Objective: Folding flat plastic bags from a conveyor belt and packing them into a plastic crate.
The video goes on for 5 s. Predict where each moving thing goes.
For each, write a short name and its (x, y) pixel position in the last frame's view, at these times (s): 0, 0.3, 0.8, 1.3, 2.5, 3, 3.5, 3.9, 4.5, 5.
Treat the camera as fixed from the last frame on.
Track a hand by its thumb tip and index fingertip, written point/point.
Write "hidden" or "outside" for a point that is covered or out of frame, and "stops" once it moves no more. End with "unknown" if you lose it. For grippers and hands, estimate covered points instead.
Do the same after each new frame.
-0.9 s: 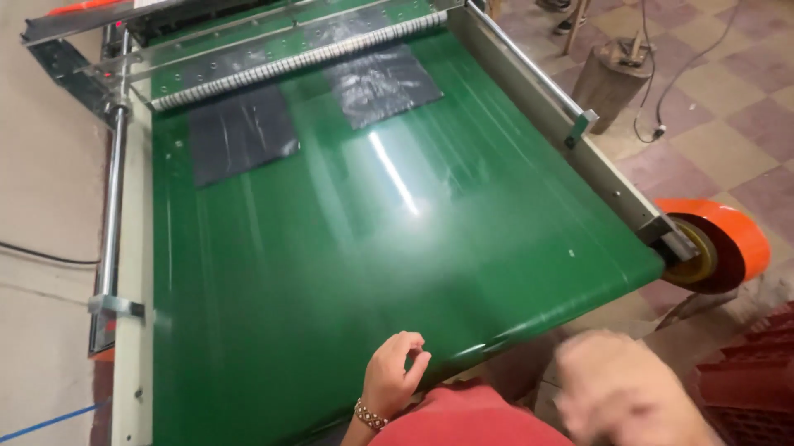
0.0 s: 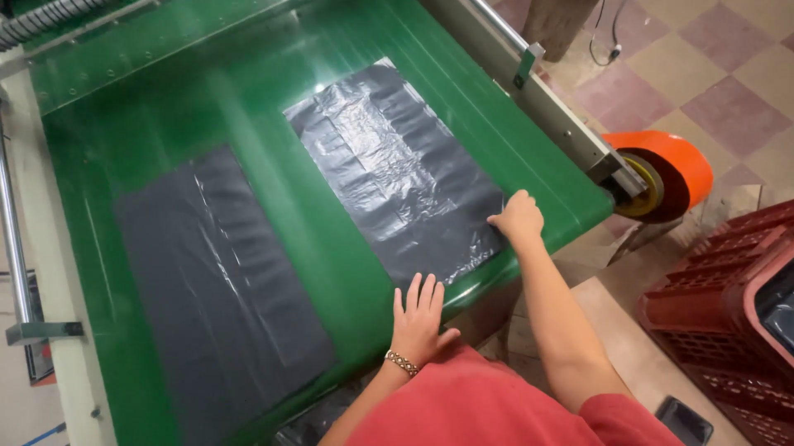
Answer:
black plastic bag: (395, 176) (398, 177) (404, 196) (404, 211) (406, 231) (418, 226) (429, 228) (443, 226) (437, 220) (437, 220)
left hand: (456, 332)/(439, 285) (460, 306)/(432, 277) (384, 294)/(384, 285) (322, 185)/(318, 187) (337, 254)/(336, 248) (430, 249)/(405, 218) (415, 287)/(409, 288) (410, 220)/(403, 226) (352, 353)/(310, 325) (286, 372)/(284, 358)
right hand: (487, 218)/(518, 205) (493, 210)/(510, 201) (544, 193)/(499, 213) (419, 108)/(421, 147) (468, 218)/(463, 214) (403, 228)/(407, 194) (424, 287)/(408, 271) (460, 236)/(457, 236) (360, 318)/(349, 313) (320, 340)/(282, 320)

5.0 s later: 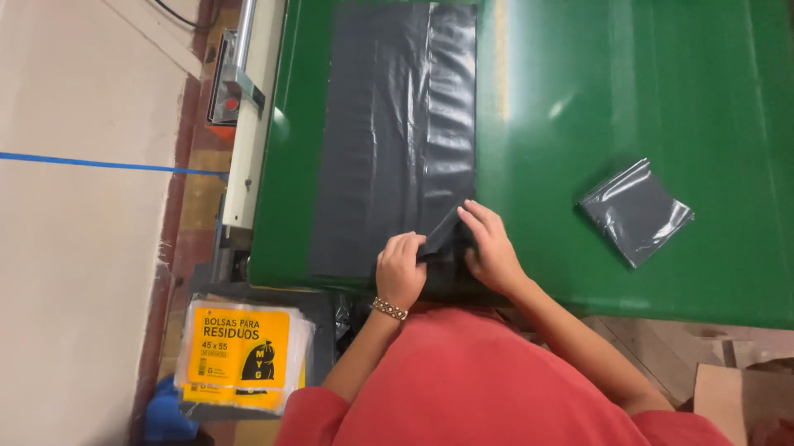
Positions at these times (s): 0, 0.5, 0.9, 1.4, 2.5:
black plastic bag: (397, 142) (400, 150) (399, 151) (415, 167) (433, 133)
left hand: (418, 257)/(425, 244) (441, 289)/(437, 261) (433, 263)/(430, 253) (328, 269)/(333, 260) (414, 89)/(409, 90)
right hand: (469, 252)/(458, 213) (471, 257)/(476, 235) (462, 250)/(453, 214) (469, 265)/(468, 251) (467, 79)/(492, 63)

